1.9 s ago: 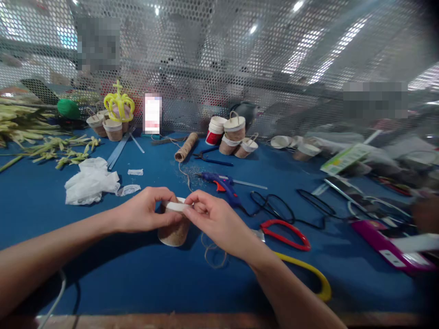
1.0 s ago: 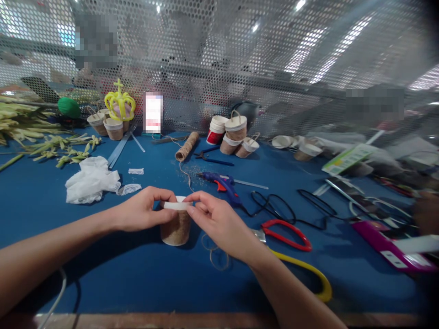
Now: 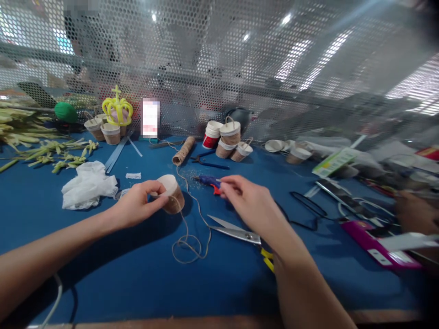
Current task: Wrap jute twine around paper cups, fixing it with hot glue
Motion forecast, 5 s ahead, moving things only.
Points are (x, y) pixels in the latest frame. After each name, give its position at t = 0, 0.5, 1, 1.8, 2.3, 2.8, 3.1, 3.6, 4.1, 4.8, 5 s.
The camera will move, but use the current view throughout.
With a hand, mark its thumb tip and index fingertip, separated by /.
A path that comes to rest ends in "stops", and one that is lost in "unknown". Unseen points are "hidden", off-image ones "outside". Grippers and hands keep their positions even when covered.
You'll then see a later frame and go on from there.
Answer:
blue hot glue gun: (215, 183) (218, 185) (220, 169) (205, 199) (204, 202) (210, 199) (210, 198) (210, 199) (214, 195) stops
right hand: (222, 184)/(218, 182) (218, 193)/(220, 188) (228, 180)/(225, 179) (199, 211)/(198, 214) (203, 210)/(197, 213) (210, 214)/(197, 214) (209, 213)/(199, 214) (208, 212)/(200, 214) (219, 212)/(203, 211) (209, 205)/(206, 212) (207, 206)/(208, 217)

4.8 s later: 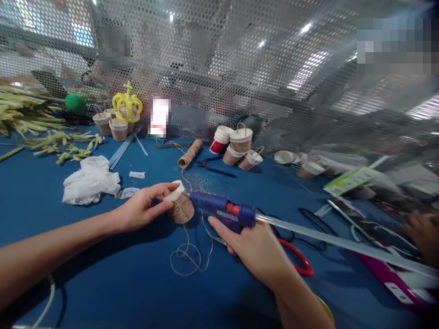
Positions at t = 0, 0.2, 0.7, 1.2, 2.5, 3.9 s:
right hand: (215, 216)/(210, 222) (213, 216)/(213, 228) (214, 221)/(206, 226) (214, 223)/(209, 236) (212, 215)/(229, 234) (212, 214)/(226, 231)

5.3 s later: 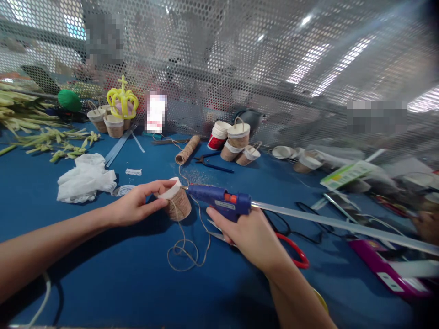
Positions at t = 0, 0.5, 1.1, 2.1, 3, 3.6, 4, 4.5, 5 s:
twine-wrapped paper cup: (176, 201) (176, 201) (174, 202) (180, 217) (179, 234) (177, 236) (176, 233) (176, 237) (176, 238)
blue hot glue gun: (222, 199) (220, 189) stops
strand of jute twine: (185, 251) (185, 251) (185, 251) (214, 250) (216, 253) (224, 254) (222, 253) (221, 255) (221, 260)
left hand: (168, 201)/(164, 205) (168, 200)/(164, 204) (168, 202)/(164, 205) (172, 215)/(168, 220) (172, 220)/(166, 226) (171, 221)/(164, 227) (170, 220)/(164, 226) (168, 223)/(159, 226) (166, 230)/(176, 223)
right hand: (209, 208)/(217, 221) (209, 198)/(217, 211) (222, 186)/(226, 191) (196, 201)/(198, 213) (196, 207)/(203, 220) (198, 210)/(204, 217) (196, 211)/(202, 219) (193, 210)/(197, 212) (190, 219)/(194, 227)

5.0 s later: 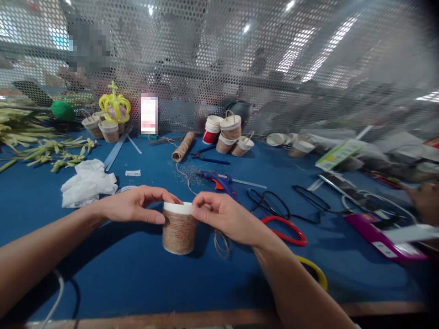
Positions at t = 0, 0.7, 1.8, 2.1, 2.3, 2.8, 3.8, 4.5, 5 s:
twine-wrapped paper cup: (178, 228) (176, 224) (167, 184) (167, 185) (167, 185) (170, 188) (173, 192) stops
blue hot glue gun: (219, 180) (219, 180) (219, 180) (219, 180) (219, 180) (223, 170) (210, 197) (208, 197) (208, 200)
strand of jute twine: (221, 243) (204, 250) (175, 243) (167, 235) (163, 252) stops
left hand: (168, 221)/(177, 214) (180, 218)/(176, 225) (167, 182)/(161, 188) (164, 186)/(160, 191) (165, 187)/(162, 192) (167, 189)/(163, 196) (170, 191)/(167, 198) stops
right hand: (189, 210)/(194, 217) (182, 211)/(180, 212) (178, 231)/(181, 239) (186, 199)/(191, 212) (221, 175)/(222, 181) (224, 182)/(223, 177) (202, 203)/(202, 202) (201, 202)/(203, 209) (202, 210)/(199, 213)

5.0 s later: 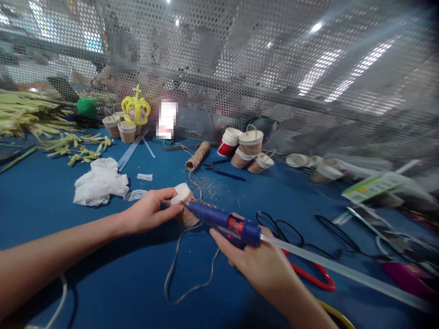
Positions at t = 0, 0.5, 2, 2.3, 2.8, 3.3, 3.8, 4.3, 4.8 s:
blue hot glue gun: (228, 223) (235, 218) (234, 216) (235, 212) (235, 215) (234, 213) (235, 216) (236, 221) (233, 227)
right hand: (218, 232)/(212, 233) (232, 236)/(211, 233) (234, 232)/(210, 229) (235, 230)/(213, 223) (225, 229)/(211, 231) (232, 233)/(212, 226) (227, 234)/(211, 232) (230, 236)/(209, 236) (221, 236)/(212, 240)

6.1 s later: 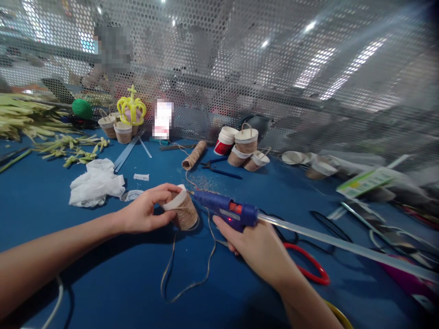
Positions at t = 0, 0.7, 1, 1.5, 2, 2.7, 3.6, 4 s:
twine-wrapped paper cup: (183, 209) (183, 209) (183, 209) (182, 209) (182, 209) (172, 192) (179, 223) (182, 230)
blue hot glue gun: (227, 208) (228, 209) (227, 210) (241, 206) (247, 189) (222, 193) stops
strand of jute twine: (165, 272) (165, 272) (165, 272) (165, 272) (165, 272) (165, 272) (222, 287) (224, 288)
left hand: (174, 213)/(171, 215) (174, 213)/(168, 215) (174, 212)/(168, 215) (174, 212)/(170, 214) (175, 211)/(169, 214) (169, 191)/(162, 195) (176, 222)/(169, 226) (179, 227)/(170, 230)
right hand: (234, 228)/(210, 221) (219, 222)/(215, 232) (219, 227)/(214, 233) (221, 215)/(228, 231) (237, 189)/(239, 198) (216, 199)/(219, 205) (220, 196)/(214, 204) (219, 198)/(218, 212)

